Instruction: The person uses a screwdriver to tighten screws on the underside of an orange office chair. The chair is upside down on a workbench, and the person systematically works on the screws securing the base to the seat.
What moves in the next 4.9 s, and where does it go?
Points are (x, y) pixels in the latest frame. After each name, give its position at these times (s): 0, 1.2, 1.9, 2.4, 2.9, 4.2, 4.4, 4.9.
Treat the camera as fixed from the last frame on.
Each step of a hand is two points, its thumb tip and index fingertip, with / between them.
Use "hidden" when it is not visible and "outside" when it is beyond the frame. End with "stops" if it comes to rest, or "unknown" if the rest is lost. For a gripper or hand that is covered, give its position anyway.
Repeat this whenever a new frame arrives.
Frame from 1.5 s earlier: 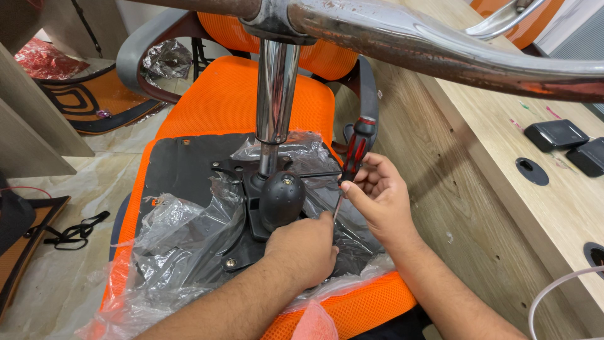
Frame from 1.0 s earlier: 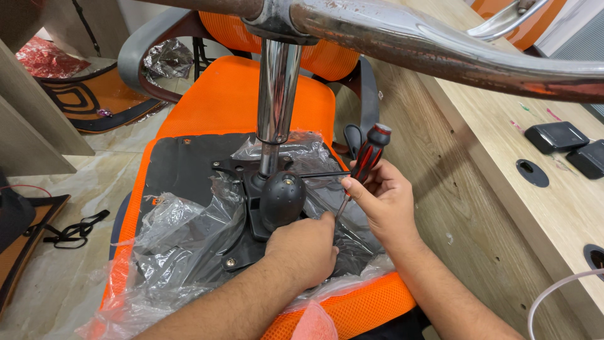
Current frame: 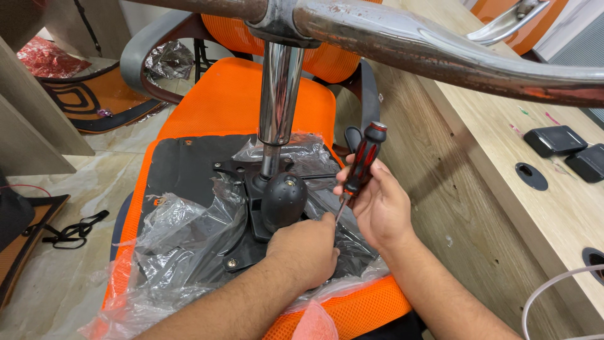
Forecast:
right hand: (380, 162)/(351, 159) (377, 163)/(353, 159) (376, 160)/(358, 166) (370, 160)/(354, 162) (371, 162)/(360, 160) (375, 165)/(354, 152) (364, 169)/(352, 156) (365, 169)/(353, 160)

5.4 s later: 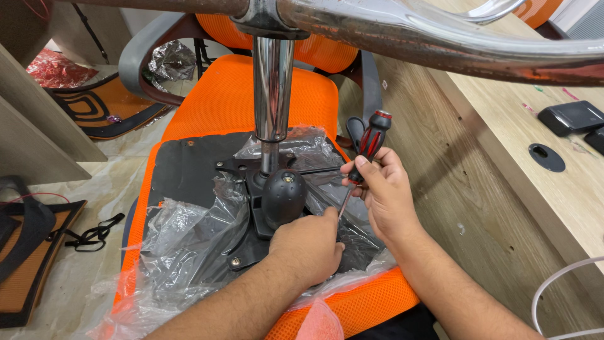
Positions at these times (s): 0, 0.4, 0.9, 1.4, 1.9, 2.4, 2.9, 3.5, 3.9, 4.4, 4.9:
red and black screwdriver: (360, 167) (360, 168) (357, 165) (343, 197) (340, 192) (343, 174) (348, 175) (341, 192) (349, 173) (344, 188) (339, 186)
left hand: (338, 251)/(326, 230) (339, 250)/(326, 230) (339, 250)/(325, 229) (336, 251)/(322, 235) (335, 252)/(322, 243) stops
right hand: (364, 158)/(363, 154) (380, 159)/(356, 150) (364, 159)/(356, 149) (340, 205)/(344, 189) (337, 197)/(342, 183) (339, 182)/(347, 171) (341, 178)/(350, 168) (335, 201)/(337, 177) (339, 178)/(347, 160) (340, 199)/(346, 178) (334, 190)/(341, 181)

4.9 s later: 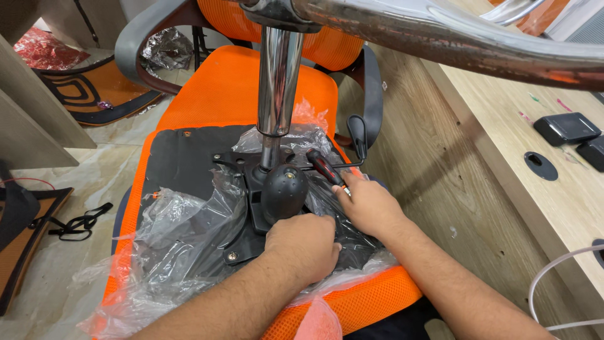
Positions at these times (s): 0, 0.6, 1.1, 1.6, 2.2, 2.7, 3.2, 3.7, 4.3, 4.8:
red and black screwdriver: (339, 183) (337, 187) (333, 174) (327, 189) (329, 194) (328, 184) (326, 195) (333, 184) (354, 173) (358, 171)
left hand: (336, 250)/(320, 239) (335, 249)/(320, 240) (336, 251)/(320, 239) (336, 250)/(321, 237) (336, 251)/(320, 238) (335, 250)/(319, 239) (336, 251)/(320, 232) (335, 250)/(320, 238) (336, 250)/(323, 225) (337, 250)/(322, 229)
right hand: (334, 188)/(341, 178) (330, 199)/(341, 181) (329, 180)/(337, 168) (324, 201)/(332, 189) (326, 208)/(335, 196) (326, 200)/(335, 189) (323, 210)/(329, 193) (332, 200)/(341, 186) (347, 186)/(358, 180) (350, 180)/(353, 191)

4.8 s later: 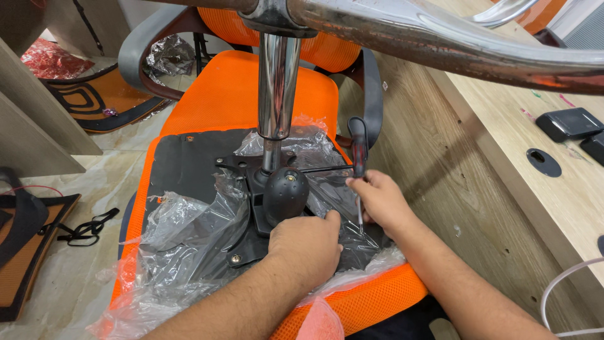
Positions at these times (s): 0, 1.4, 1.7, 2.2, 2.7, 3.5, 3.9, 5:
red and black screwdriver: (359, 173) (356, 169) (359, 171) (364, 172) (365, 172) (353, 168) (348, 168) (362, 168)
left hand: (339, 251)/(324, 231) (328, 240)/(326, 231) (321, 241)/(325, 230) (319, 243)/(324, 224) stops
right hand: (350, 181)/(354, 192) (346, 184)/(342, 174) (348, 189)/(346, 175) (356, 193)/(348, 174) (355, 191)/(350, 173) (337, 192)/(343, 169) (346, 184)/(339, 171) (360, 173)/(346, 168)

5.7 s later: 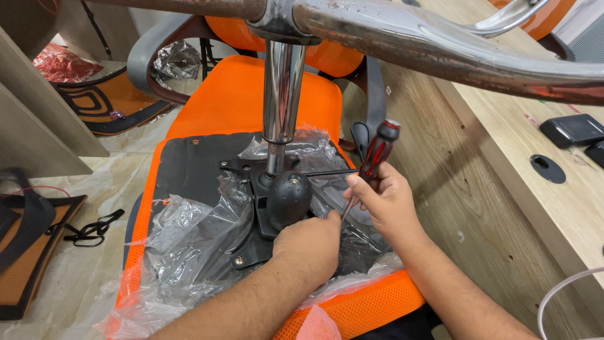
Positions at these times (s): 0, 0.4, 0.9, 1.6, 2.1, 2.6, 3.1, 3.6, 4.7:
left hand: (322, 250)/(327, 230) (322, 250)/(327, 228) (321, 252)/(327, 230) (321, 250)/(325, 230) (322, 250)/(326, 229) (330, 249)/(327, 231) (323, 250)/(326, 231) (334, 248)/(326, 233) (336, 251)/(326, 233)
right hand: (354, 180)/(357, 176) (365, 183)/(357, 173) (374, 189)/(355, 174) (360, 185)/(350, 176) (368, 179)/(356, 175) (348, 184)/(353, 185) (356, 177)/(358, 186) (354, 187)/(357, 176) (355, 188)/(358, 171)

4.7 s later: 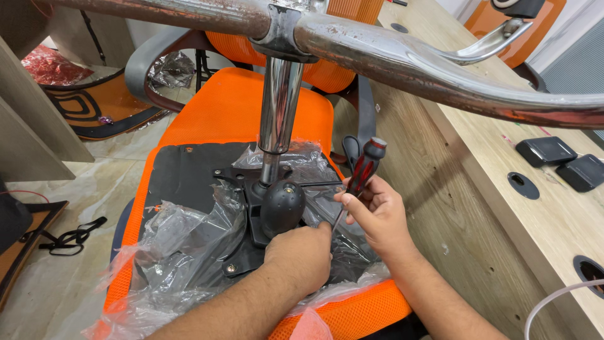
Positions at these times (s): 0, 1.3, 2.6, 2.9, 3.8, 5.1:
red and black screwdriver: (356, 186) (367, 192) (377, 188) (374, 186) (365, 182) (354, 183)
right hand: (347, 198)/(349, 182) (370, 193)/(353, 184) (363, 182)/(362, 185) (358, 183)/(358, 186) (363, 191)/(356, 180) (350, 191)/(342, 184)

